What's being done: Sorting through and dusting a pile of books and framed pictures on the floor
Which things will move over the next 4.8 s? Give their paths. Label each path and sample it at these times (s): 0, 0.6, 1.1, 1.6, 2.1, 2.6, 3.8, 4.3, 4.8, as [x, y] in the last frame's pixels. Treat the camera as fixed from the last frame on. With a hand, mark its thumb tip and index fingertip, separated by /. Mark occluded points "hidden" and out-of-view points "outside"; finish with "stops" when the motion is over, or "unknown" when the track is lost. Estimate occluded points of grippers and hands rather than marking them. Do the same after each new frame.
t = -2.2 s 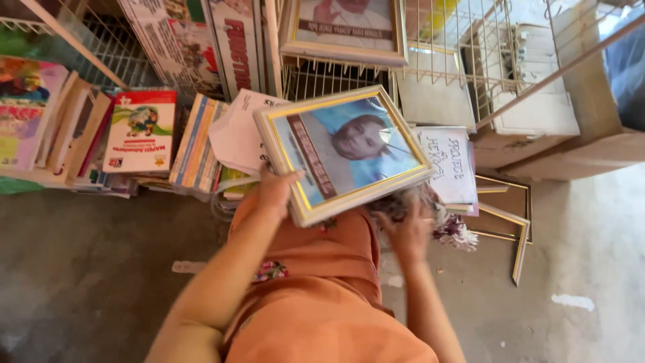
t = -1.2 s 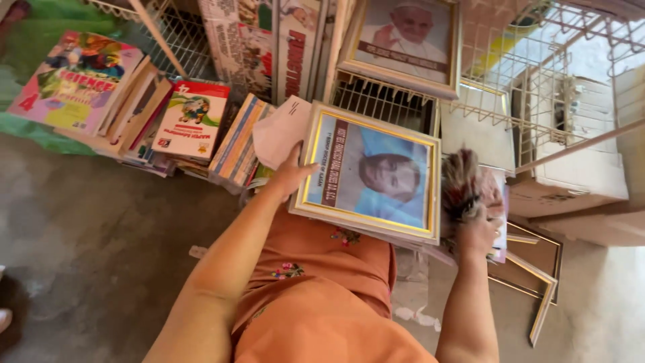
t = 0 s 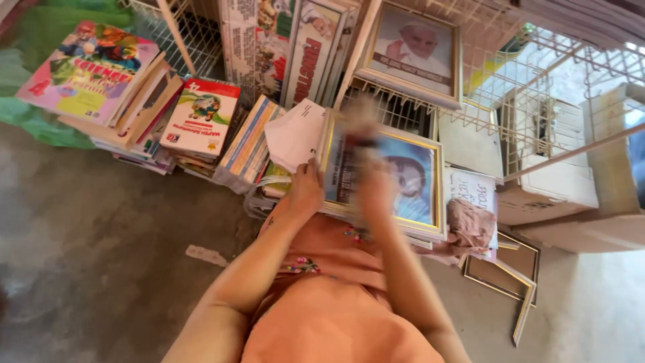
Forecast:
maroon and white yarn duster: [361, 151] [461, 177] [424, 165] [351, 144] [344, 180] [380, 214] [356, 153] [452, 214] [460, 200]
left hand: [321, 173]/[314, 161] [320, 173]/[313, 159] [319, 173]/[313, 159] [323, 170]/[318, 156] [350, 174]/[336, 143] [353, 182]/[342, 150] [348, 194]/[340, 163] [351, 194]/[339, 162] [349, 188]/[338, 156]
right hand: [376, 178]/[375, 171] [447, 187]/[446, 193] [420, 185]/[421, 181] [368, 170]/[362, 146] [369, 202]/[360, 189] [399, 244]/[390, 230] [371, 180]/[370, 161] [454, 234]/[455, 224] [470, 224]/[474, 208]

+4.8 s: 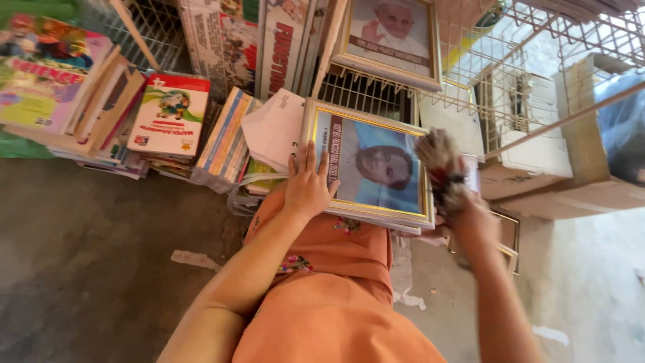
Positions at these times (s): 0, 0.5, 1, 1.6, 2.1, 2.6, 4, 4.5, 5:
maroon and white yarn duster: [446, 187] [367, 144] [330, 141] [360, 205] [432, 203] [416, 185] [428, 155] [474, 258] [464, 174]
left hand: [336, 183]/[323, 152] [331, 178]/[317, 147] [328, 175]/[313, 143] [336, 176]/[323, 146] [335, 170]/[320, 148] [331, 171]/[315, 146] [311, 179]/[317, 149] [316, 174]/[313, 145] [313, 173]/[314, 149]
right hand: [457, 210]/[461, 194] [374, 170]/[377, 155] [353, 162]/[348, 155] [389, 229]/[368, 217] [430, 250]/[432, 238] [428, 216]/[424, 214] [421, 173]/[421, 168] [475, 279]/[471, 282] [454, 192]/[456, 178]

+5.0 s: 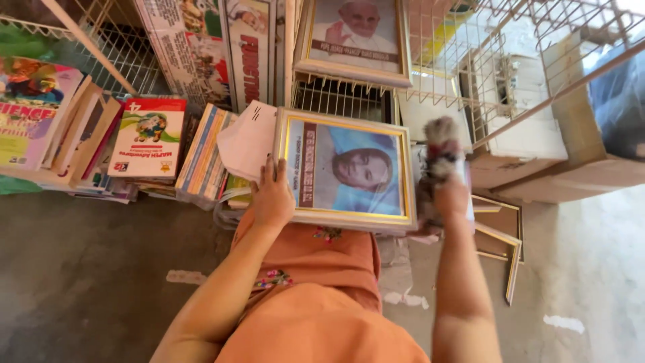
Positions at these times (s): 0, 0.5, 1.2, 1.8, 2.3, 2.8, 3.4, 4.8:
maroon and white yarn duster: [439, 171] [424, 168] stops
pinkish-brown cloth rag: [445, 205] [448, 208] [404, 168] [392, 143] [344, 125] [399, 140] [419, 214] [312, 149]
left hand: [286, 184]/[284, 160] [284, 181]/[283, 159] [286, 181]/[283, 158] [290, 183]/[289, 158] [288, 186]/[286, 159] [288, 184]/[286, 158] [290, 181]/[288, 159] [291, 176]/[268, 154]
right hand: [439, 187]/[441, 172] [438, 198]/[442, 189] [429, 160]/[443, 147] [371, 128]/[377, 121] [311, 130]/[310, 109] [388, 150]/[396, 129] [419, 226]/[421, 215] [294, 163]/[283, 143]

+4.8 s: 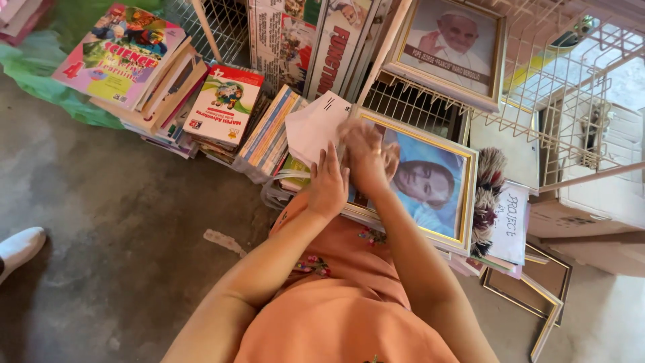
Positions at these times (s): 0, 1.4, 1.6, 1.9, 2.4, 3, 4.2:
pinkish-brown cloth rag: [371, 149] [387, 151] [367, 138] [435, 160] [382, 135] [406, 210] [467, 221]
left hand: [347, 170]/[331, 144] [346, 177]/[349, 146] [340, 174]/[341, 146] [343, 174]/[343, 144] [343, 173]/[342, 144] [361, 175]/[356, 155] [350, 171]/[355, 152]
right hand: [350, 158]/[345, 137] [385, 169]/[385, 148] [348, 151]/[346, 131] [413, 159]/[426, 136] [363, 151]/[367, 127] [397, 224]/[394, 214] [449, 233]/[459, 221]

